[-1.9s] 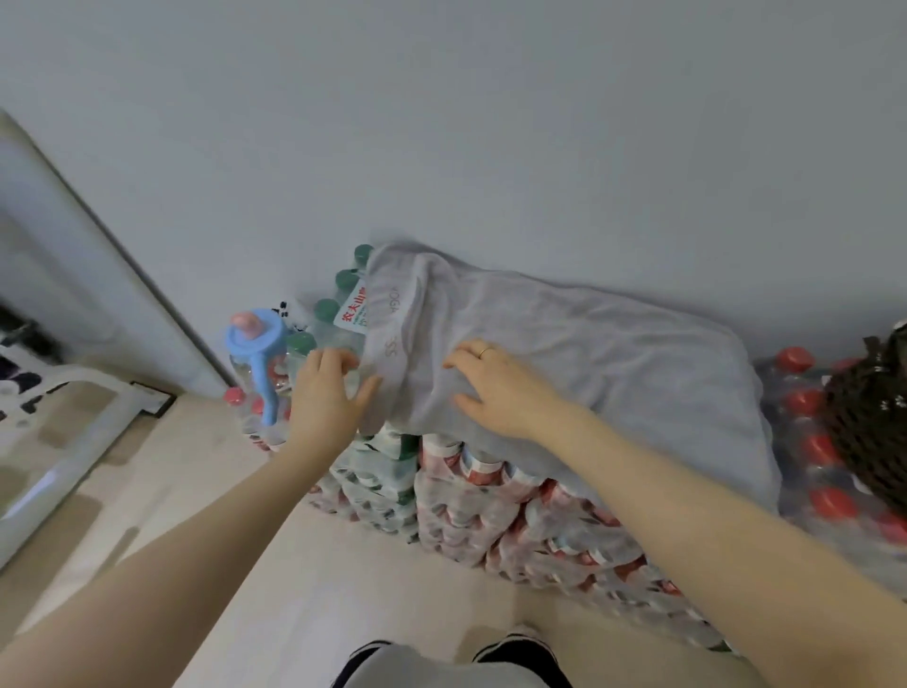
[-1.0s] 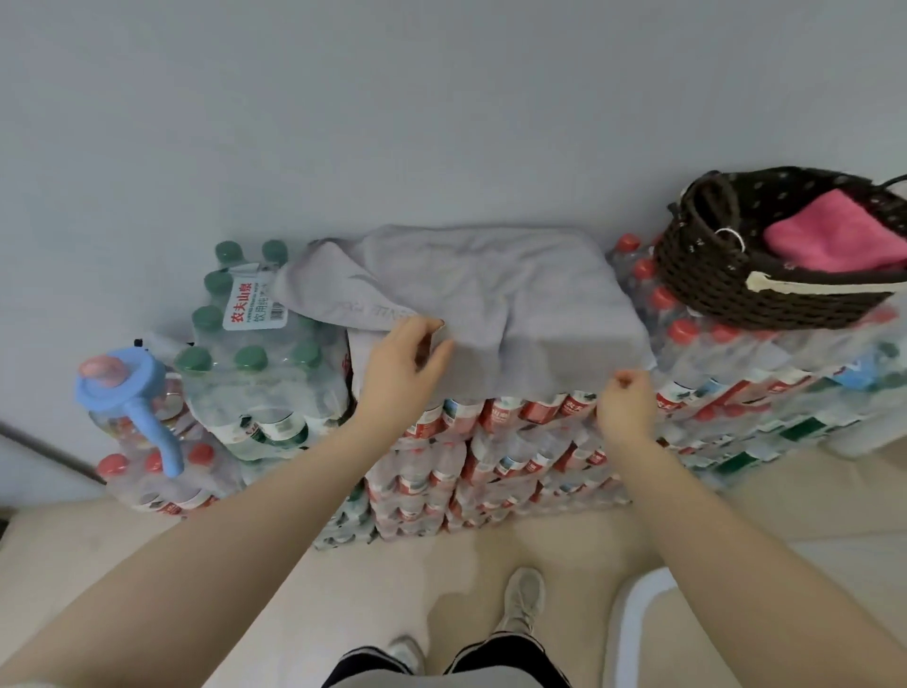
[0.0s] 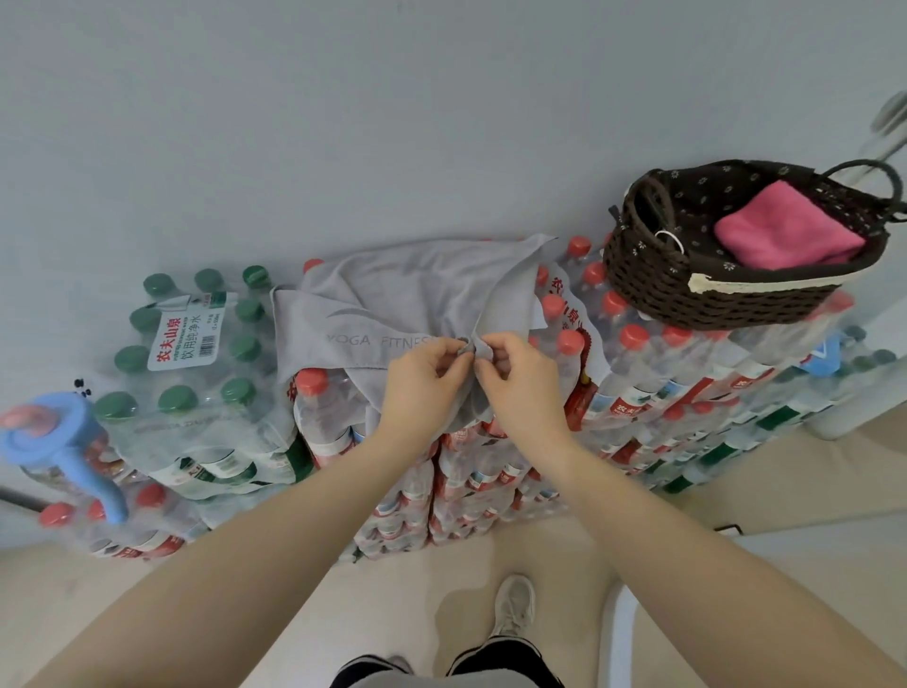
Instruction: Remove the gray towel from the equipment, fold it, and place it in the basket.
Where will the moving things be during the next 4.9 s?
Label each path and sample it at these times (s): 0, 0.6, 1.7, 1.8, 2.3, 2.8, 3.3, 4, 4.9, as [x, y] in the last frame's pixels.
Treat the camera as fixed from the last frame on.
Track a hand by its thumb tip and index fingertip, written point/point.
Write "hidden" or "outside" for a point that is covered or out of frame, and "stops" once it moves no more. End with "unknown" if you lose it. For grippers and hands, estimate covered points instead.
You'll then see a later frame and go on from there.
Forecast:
gray towel: [425, 305] [410, 306] [405, 361] [408, 376] [389, 404] [395, 357] [411, 347] [402, 338] [398, 338]
left hand: [466, 345]/[474, 345] [452, 341]/[462, 352] [186, 316]/[168, 337] [159, 324]/[143, 345] [208, 361]/[225, 341] [245, 248]/[261, 251] [290, 242]/[267, 242] [288, 389]/[295, 402] [290, 408]/[290, 428]
right hand: [481, 352]/[471, 342] [472, 368]/[454, 326] [599, 303]/[599, 282] [611, 276]/[610, 247] [505, 324]/[492, 317] [489, 239]/[481, 230] [465, 224]/[478, 221] [494, 396]/[506, 377] [545, 393]/[545, 393]

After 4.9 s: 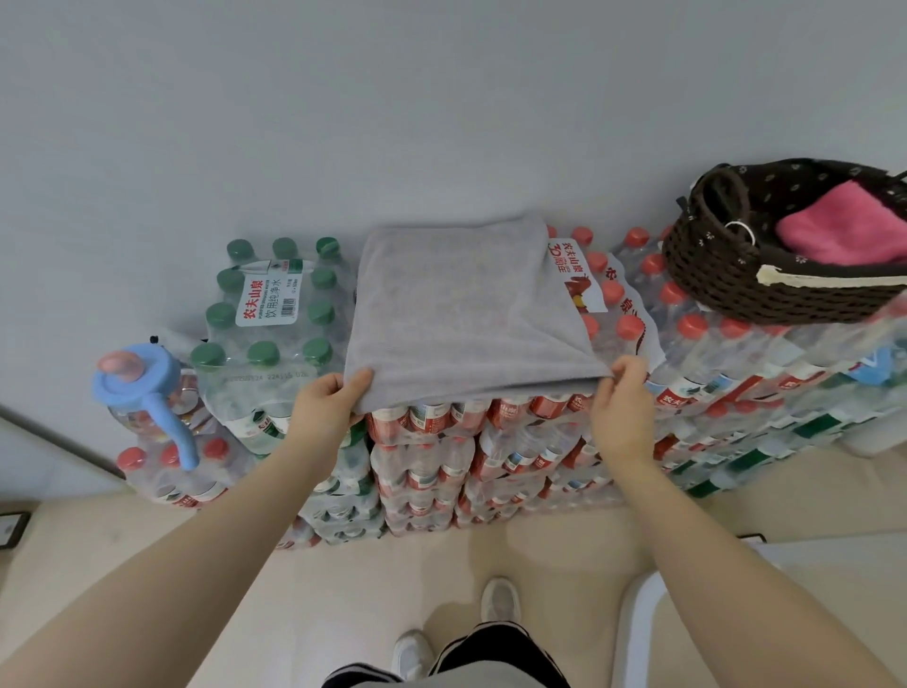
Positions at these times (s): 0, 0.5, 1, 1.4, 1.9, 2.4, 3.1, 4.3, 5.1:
gray towel: [465, 312] [471, 323] [470, 330] [474, 307] [468, 306] [468, 301] [479, 298] [410, 294] [379, 289]
left hand: [368, 367]/[368, 386] [328, 336]/[328, 349] [378, 386]/[373, 356] [382, 255]/[383, 274] [378, 232]/[381, 252] [385, 215]/[372, 218] [477, 313]/[451, 249] [383, 266]/[375, 281] [397, 240]/[380, 256]
right hand: [608, 372]/[608, 371] [642, 367]/[620, 352] [619, 312]/[615, 314] [585, 243]/[573, 255] [575, 235]/[577, 253] [559, 252]/[571, 227] [542, 279]/[570, 256] [444, 261]/[454, 262] [371, 322]/[403, 308]

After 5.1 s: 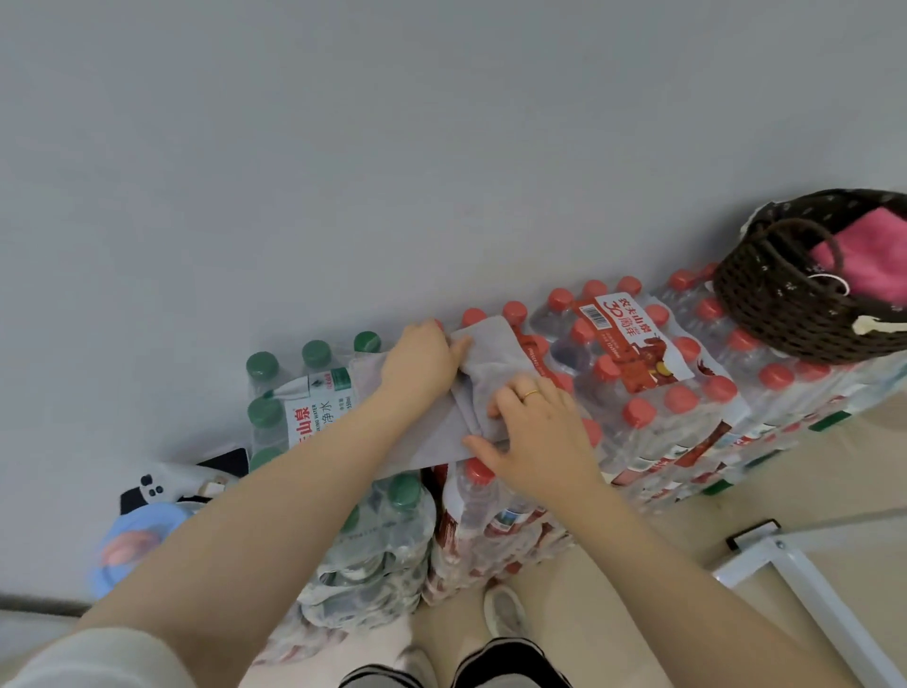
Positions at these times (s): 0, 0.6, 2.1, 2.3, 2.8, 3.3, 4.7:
gray towel: [456, 397] [448, 398] [498, 379] [494, 372] [486, 381] [527, 358] [887, 262]
left hand: [463, 334]/[439, 350] [450, 332]/[442, 323] [505, 355]/[502, 349] [505, 393]/[516, 356] [511, 437]/[505, 348] [500, 393]/[503, 325] [855, 248]/[818, 233]
right hand: [466, 446]/[497, 421] [463, 408]/[471, 367] [522, 331]/[491, 354] [496, 379]/[492, 337] [501, 414]/[496, 392] [563, 369]/[548, 351] [884, 285]/[904, 223]

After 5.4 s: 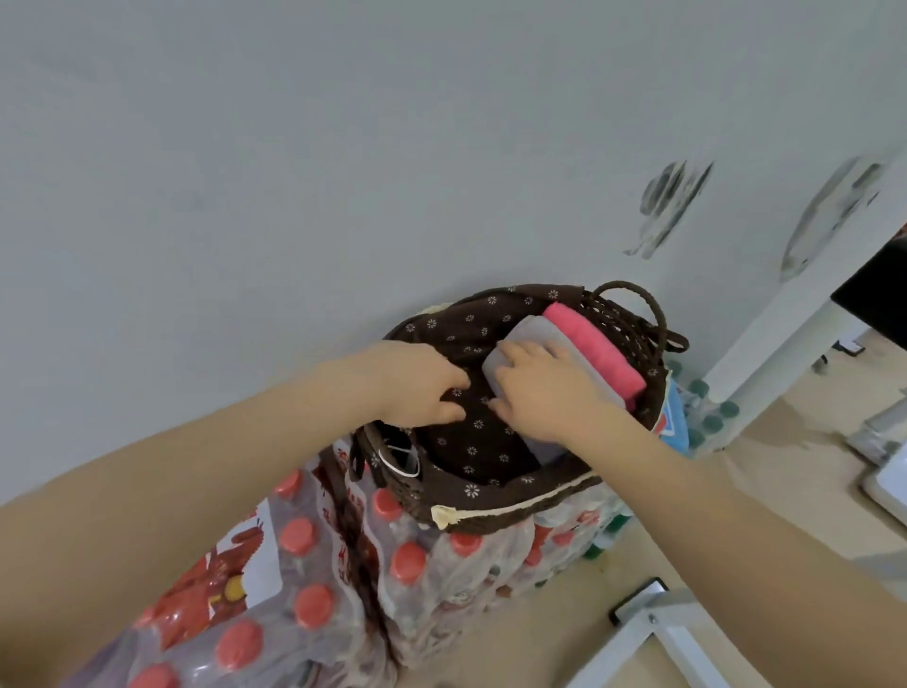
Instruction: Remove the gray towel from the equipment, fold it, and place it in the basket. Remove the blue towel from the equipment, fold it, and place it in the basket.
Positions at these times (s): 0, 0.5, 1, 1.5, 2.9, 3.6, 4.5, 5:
gray towel: [553, 376] [532, 402] stops
left hand: [469, 407]/[474, 379] [0, 660]/[37, 619] unknown
right hand: [487, 394]/[489, 361] outside unknown

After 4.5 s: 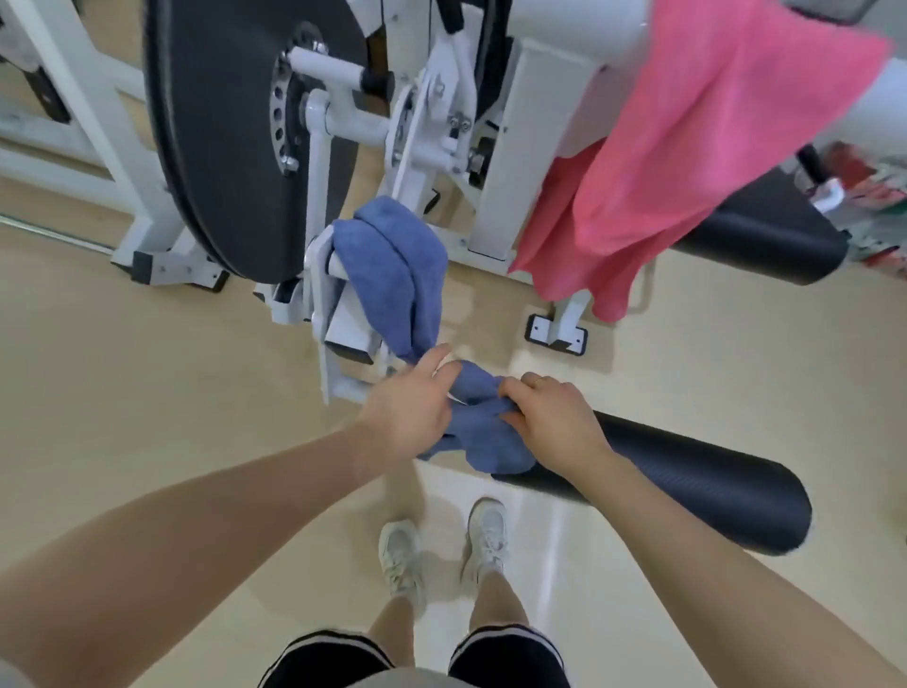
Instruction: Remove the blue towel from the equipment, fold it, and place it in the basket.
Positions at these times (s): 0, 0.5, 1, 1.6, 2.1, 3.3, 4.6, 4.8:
blue towel: [482, 421] [738, 489] outside outside outside outside outside outside
left hand: [446, 393]/[459, 355] [829, 495]/[808, 510] outside outside outside outside outside outside
right hand: [506, 397]/[505, 389] outside outside outside outside outside outside outside

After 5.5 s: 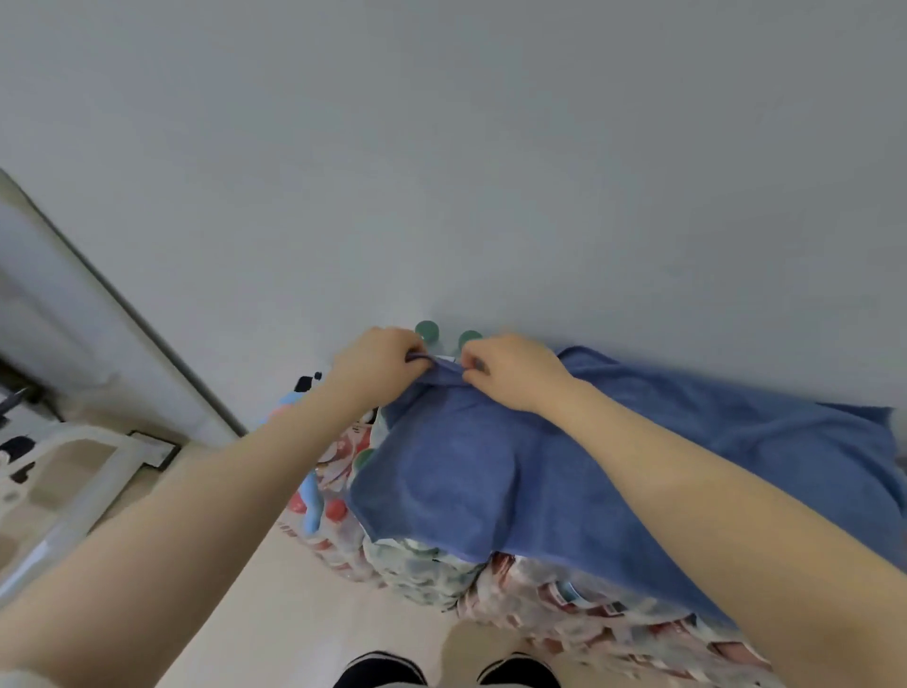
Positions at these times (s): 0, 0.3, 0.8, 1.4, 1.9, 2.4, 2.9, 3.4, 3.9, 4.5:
blue towel: [609, 468] [576, 451] [570, 477] [601, 510] [742, 531] [786, 531] [815, 552] [798, 544] [795, 540] outside
left hand: [423, 353]/[415, 360] [401, 262]/[410, 265] [376, 430]/[349, 456] [427, 465]/[424, 476] [770, 547]/[801, 529] [898, 602]/outside outside outside [906, 585]/outside outside
right hand: [466, 364]/[469, 366] [457, 305]/[453, 284] [455, 391]/[456, 381] [550, 439]/[542, 436] outside outside outside outside outside outside

